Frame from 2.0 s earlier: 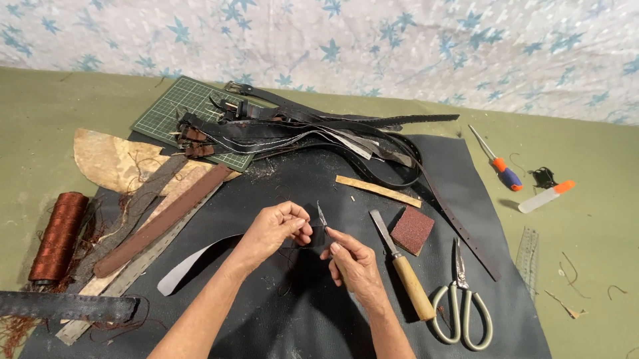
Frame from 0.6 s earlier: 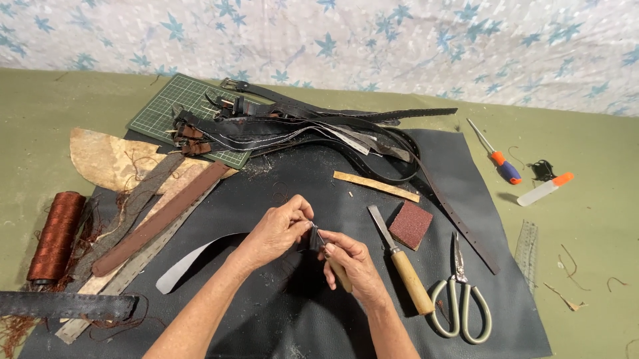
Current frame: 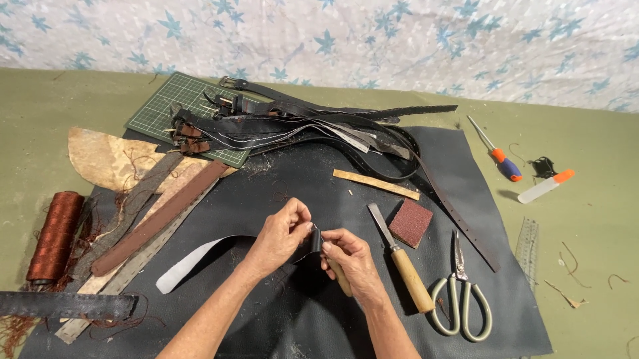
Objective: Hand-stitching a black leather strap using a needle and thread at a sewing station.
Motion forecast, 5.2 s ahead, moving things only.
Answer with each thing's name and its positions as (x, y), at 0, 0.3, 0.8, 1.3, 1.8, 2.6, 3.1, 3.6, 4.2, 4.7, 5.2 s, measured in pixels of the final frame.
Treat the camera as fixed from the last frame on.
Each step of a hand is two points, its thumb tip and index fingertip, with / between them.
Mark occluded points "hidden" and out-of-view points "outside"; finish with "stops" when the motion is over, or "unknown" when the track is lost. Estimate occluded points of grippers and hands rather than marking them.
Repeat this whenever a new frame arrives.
black leather strap with grey underside: (245, 236) (246, 236) (248, 235) (252, 230) (248, 236) (247, 236) (240, 234) (244, 237) (224, 239) (201, 245) (206, 250)
stitching awl with wooden handle: (339, 275) (340, 274) (340, 276) (339, 278) (337, 277) hidden hidden (377, 254) (368, 251) stops
left hand: (309, 225)/(308, 224) (306, 228)/(313, 234) (326, 247)/(312, 240) (314, 242)/(300, 247) (314, 248)/(300, 250) (308, 241)/(295, 248) (301, 233)/(295, 235) (305, 236)/(301, 238) (283, 238)/(276, 245) (253, 233)/(243, 241) (264, 210)/(254, 218)
right hand: (323, 245)/(319, 239) (325, 246)/(323, 240) (326, 248)/(325, 242) (322, 251)/(316, 240) (321, 252)/(316, 243) (324, 251)/(310, 236) (336, 240)/(329, 221) (350, 229)/(350, 218) (365, 210)/(360, 220) (627, 253)/(611, 289) (539, 257)/(536, 246)

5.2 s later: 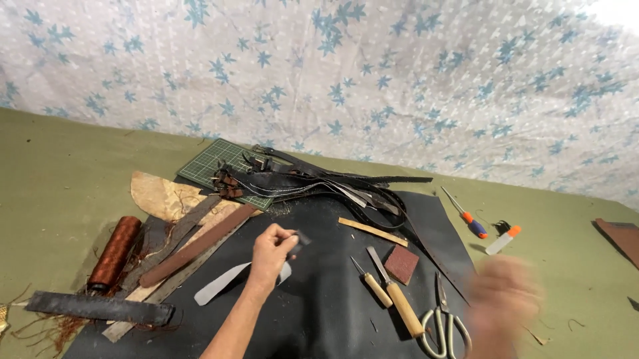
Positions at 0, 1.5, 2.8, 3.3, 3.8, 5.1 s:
black leather strap with grey underside: (248, 265) (259, 274) (274, 278) (265, 281) (265, 283) (273, 281)
stitching awl with wooden handle: (374, 285) (374, 285) (374, 285) (374, 285) (374, 285) (348, 283)
dark red stitching thread: hidden hidden (328, 317) (328, 317) (328, 317) (324, 270)
left hand: (295, 238)/(288, 243) (327, 258)/(319, 261) (338, 269)/(338, 267) (323, 273)/(324, 271) (316, 270)/(318, 267) (318, 257)/(319, 264)
right hand: (506, 289)/(502, 280) (355, 243)/(348, 242) (373, 249)/(363, 251) (373, 259)/(367, 264) (386, 258)/(393, 251) (330, 269)/(334, 275)

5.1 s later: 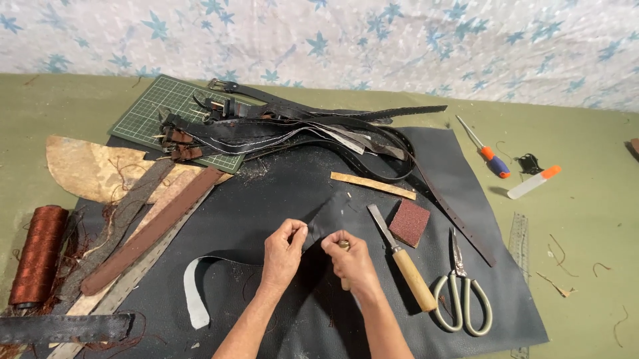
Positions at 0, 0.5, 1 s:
right hand: (322, 241)/(327, 248) (316, 241)/(322, 249) (334, 235)/(335, 237)

